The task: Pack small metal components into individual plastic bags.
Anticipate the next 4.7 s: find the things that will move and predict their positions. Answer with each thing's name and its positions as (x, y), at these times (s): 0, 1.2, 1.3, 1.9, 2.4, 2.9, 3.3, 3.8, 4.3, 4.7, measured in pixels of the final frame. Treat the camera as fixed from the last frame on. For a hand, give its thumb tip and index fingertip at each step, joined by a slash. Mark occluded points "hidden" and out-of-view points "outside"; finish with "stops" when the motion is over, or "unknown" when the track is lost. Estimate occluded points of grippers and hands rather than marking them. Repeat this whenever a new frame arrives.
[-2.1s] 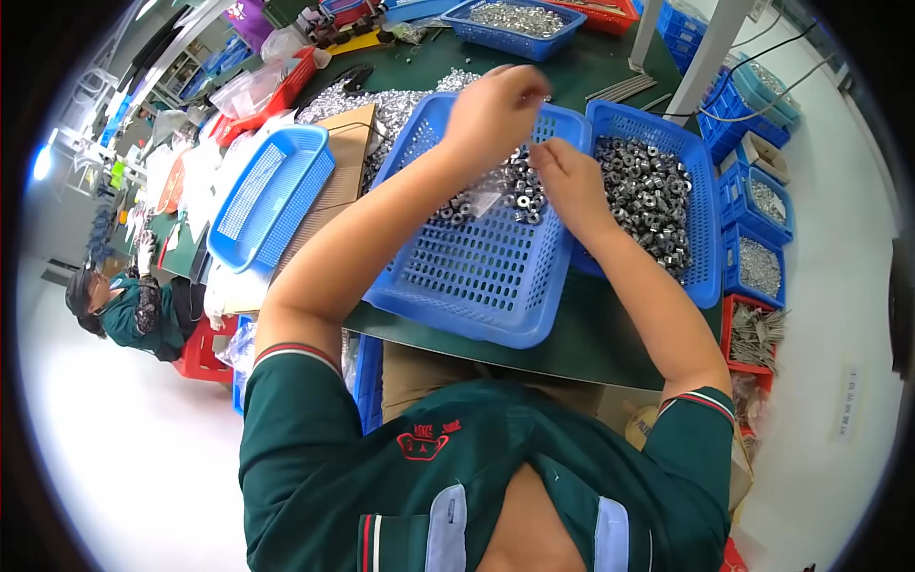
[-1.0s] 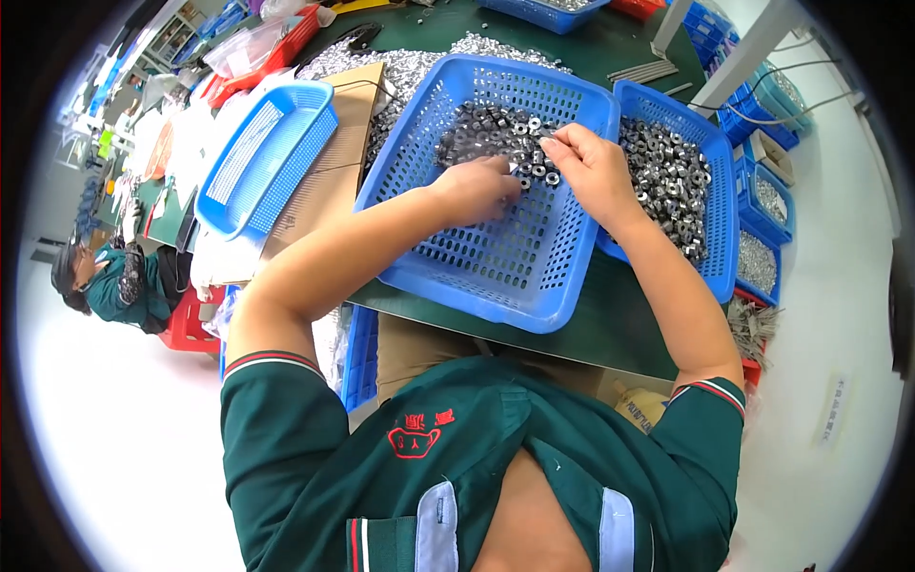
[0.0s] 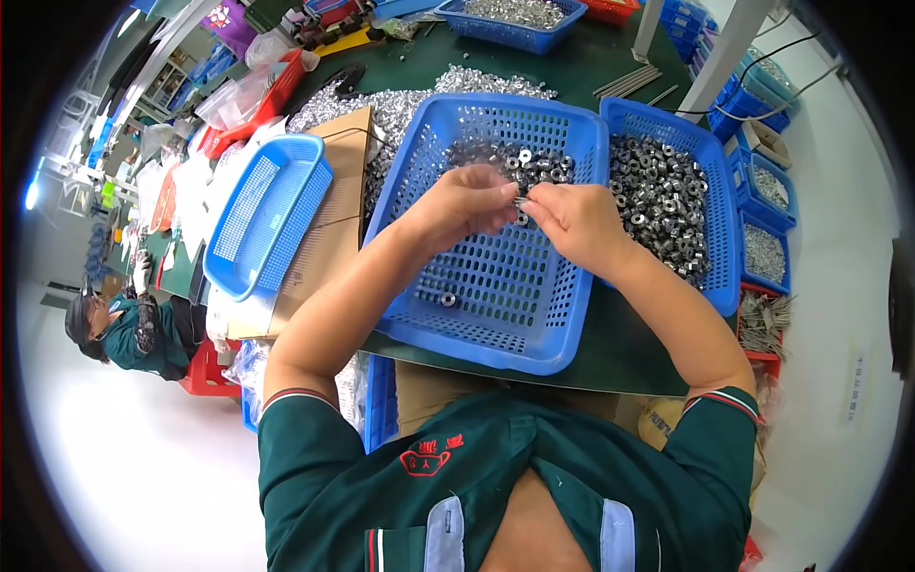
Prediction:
clear plastic bag with white label: (492, 179) (486, 198) (489, 195) (495, 168) (501, 170) (507, 192) (491, 170) (497, 163) (492, 175) (487, 172)
small round metal nut: (449, 299) hidden hidden (504, 203) hidden hidden hidden hidden hidden hidden
left hand: (510, 188)/(508, 193) (452, 307)/(446, 290) (469, 288)/(468, 280) (513, 167)/(525, 178) (515, 173)/(518, 185) (527, 166)/(535, 169) (525, 226)/(523, 209) (516, 181)/(514, 183) (511, 214)/(512, 198) (507, 225)/(501, 208)
right hand: (530, 204)/(546, 208) (523, 198)/(539, 207) (526, 195)/(542, 203) (534, 190)/(543, 199) (531, 202)/(549, 204) (541, 179)/(548, 206) (537, 174)/(545, 200) (539, 179)/(546, 200) (545, 164)/(546, 188) (540, 173)/(545, 192)

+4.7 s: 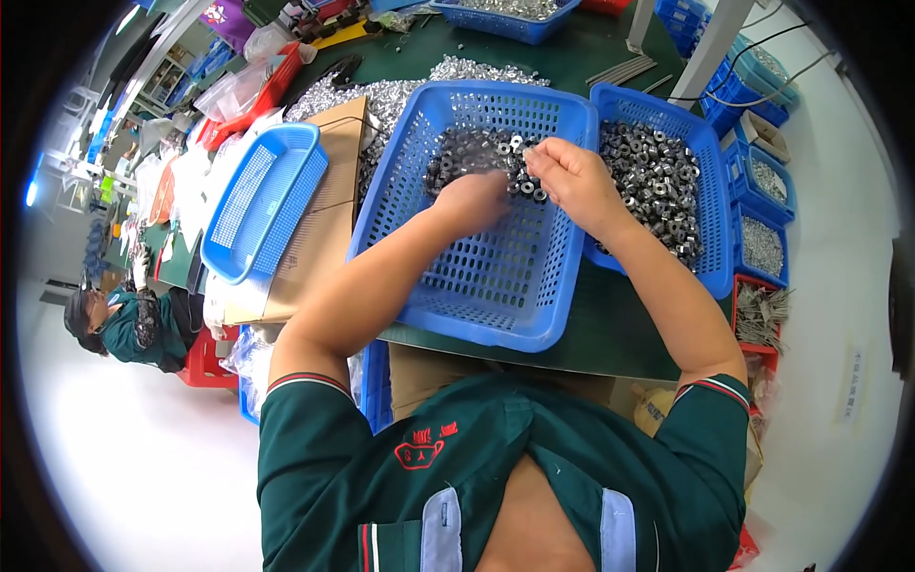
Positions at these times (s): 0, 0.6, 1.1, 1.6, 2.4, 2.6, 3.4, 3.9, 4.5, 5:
clear plastic bag with white label: (478, 154) (493, 164) (496, 150) (502, 181) (480, 185) (475, 186) (479, 187) (478, 178) (457, 165) (471, 180)
left hand: (500, 210)/(494, 193) (499, 158)/(509, 154) (500, 156)/(507, 170) (504, 155)/(506, 162) (683, 165)/(692, 158) (536, 99)/(533, 88) (467, 201)/(468, 182) (470, 171)/(473, 159) (497, 199)/(495, 190) (487, 137)/(500, 138)
right hand: (529, 155)/(535, 174) (526, 167)/(530, 178) (520, 185)/(535, 186) (518, 170)/(529, 190) (516, 196)/(510, 175) (509, 190)/(527, 190) (512, 197)/(529, 197) (522, 175)/(530, 176) (522, 181)/(531, 182) (518, 153)/(524, 155)

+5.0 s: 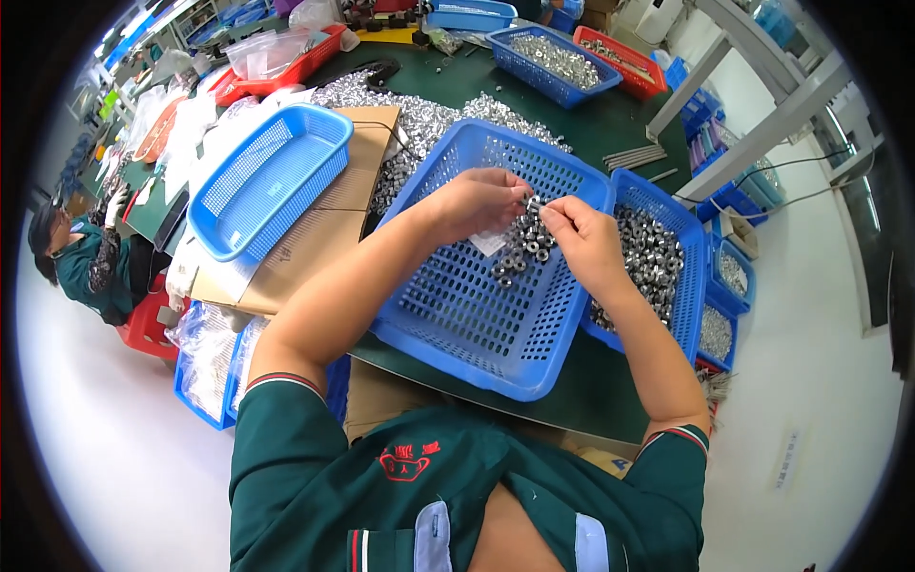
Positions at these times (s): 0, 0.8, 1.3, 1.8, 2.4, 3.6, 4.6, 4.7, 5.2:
clear plastic bag with white label: (495, 225) (499, 222) (495, 222) (494, 204) (497, 220) (503, 219) (495, 202) (496, 202) (501, 221)
left hand: (520, 189)/(530, 193) (524, 201)/(515, 215) (528, 197)/(528, 197) (472, 235)/(474, 230) (513, 207)/(522, 199) (513, 192)/(514, 196) (495, 247)/(506, 231) (496, 250)/(501, 236) (515, 188)/(517, 201)
right hand: (547, 214)/(549, 216) (537, 227)/(549, 231) (541, 207)/(544, 233) (541, 208)/(543, 232) (536, 214)/(536, 221) (543, 202)/(542, 230) (538, 209)/(538, 227) stops

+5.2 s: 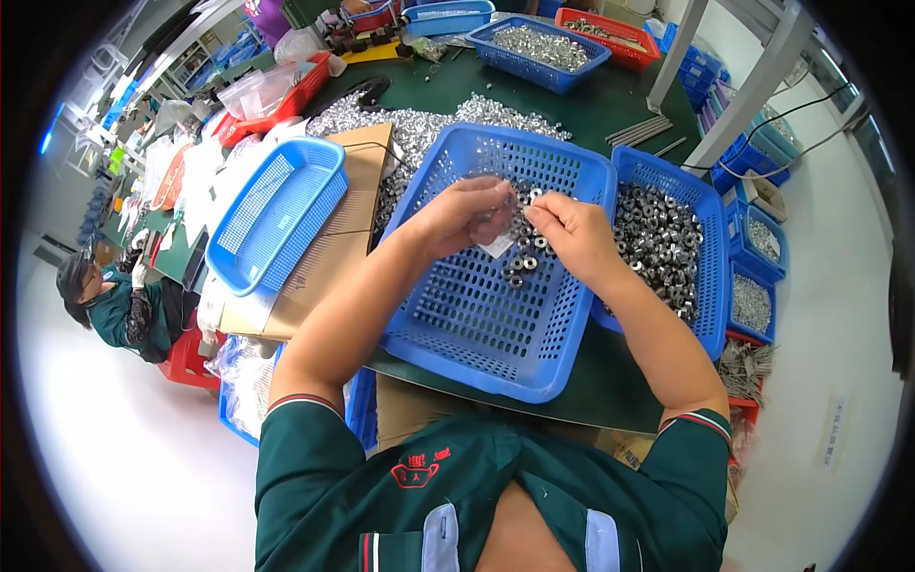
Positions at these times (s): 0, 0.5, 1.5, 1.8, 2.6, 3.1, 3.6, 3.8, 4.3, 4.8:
left hand: (506, 186)/(511, 199) (514, 196)/(509, 209) (499, 279)/(500, 262) (512, 272)/(505, 256) (512, 203)/(510, 210) (508, 197)/(500, 203) (669, 239)/(667, 231) (683, 255)/(685, 244) (524, 126)/(524, 114) (514, 276)/(528, 264)
right hand: (529, 214)/(535, 216) (530, 224)/(539, 221) (544, 194)/(543, 219) (538, 197)/(539, 217) (524, 226)/(541, 232) (513, 214)/(519, 229) (496, 256)/(495, 246) (500, 264)/(482, 247) (529, 183)/(534, 198) (535, 189)/(535, 206)

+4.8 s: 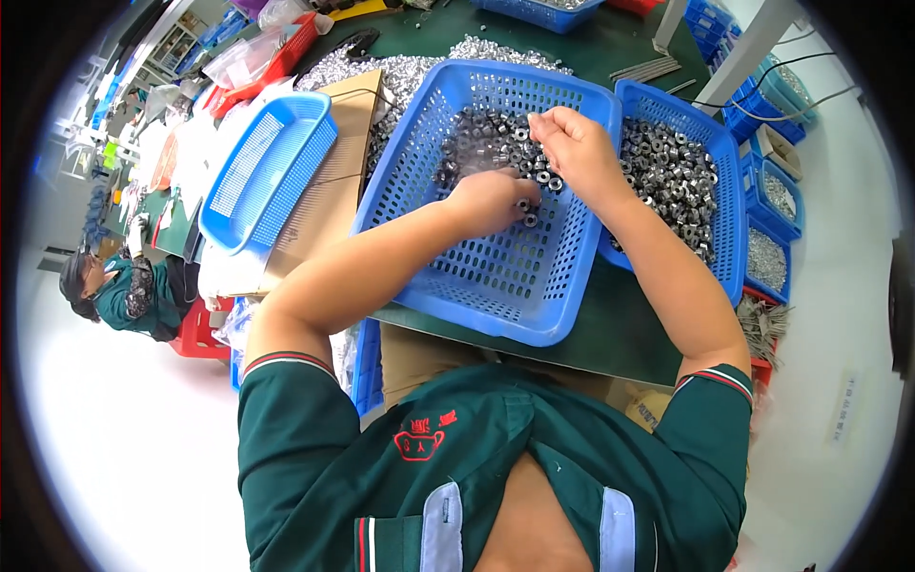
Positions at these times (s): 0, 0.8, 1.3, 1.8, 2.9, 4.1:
clear plastic bag with white label: (486, 154) (494, 163) (494, 155) (492, 161) (497, 159) (484, 132)
left hand: (517, 214)/(531, 201) (516, 147)/(524, 140) (504, 131)/(511, 138) (514, 135)/(515, 142) (503, 121)/(512, 130) (527, 176)/(527, 173)
right hand: (532, 119)/(534, 138) (528, 133)/(531, 143) (529, 147)/(538, 148) (524, 147)/(539, 162) (531, 137)/(540, 146) (531, 127)/(543, 147)

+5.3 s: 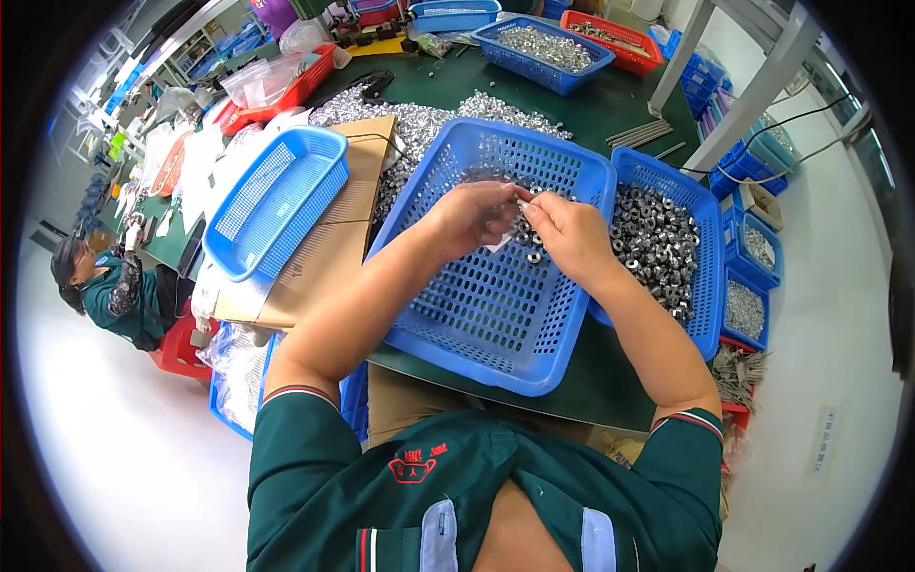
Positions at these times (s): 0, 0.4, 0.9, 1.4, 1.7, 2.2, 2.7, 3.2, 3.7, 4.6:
clear plastic bag with white label: (499, 223) (501, 223) (499, 226) (496, 199) (491, 212) (488, 206) (498, 221) (500, 223) (505, 222) hidden
left hand: (510, 183)/(527, 199) (512, 192)/(521, 204) (520, 195)/(517, 211) (530, 243)/(530, 237) (530, 268)/(528, 261) (540, 262)/(536, 254) (509, 188)/(516, 189) (517, 194)/(514, 203) (517, 190)/(513, 198) (677, 227)/(678, 222)
right hand: (529, 209)/(536, 214) (530, 215)/(541, 220) (528, 215)/(539, 229) (536, 189)/(540, 215) (531, 192)/(539, 217) (535, 198)/(540, 218) (539, 196)/(543, 206) (532, 215)/(545, 219) (529, 210)/(540, 222) (503, 258)/(487, 238)

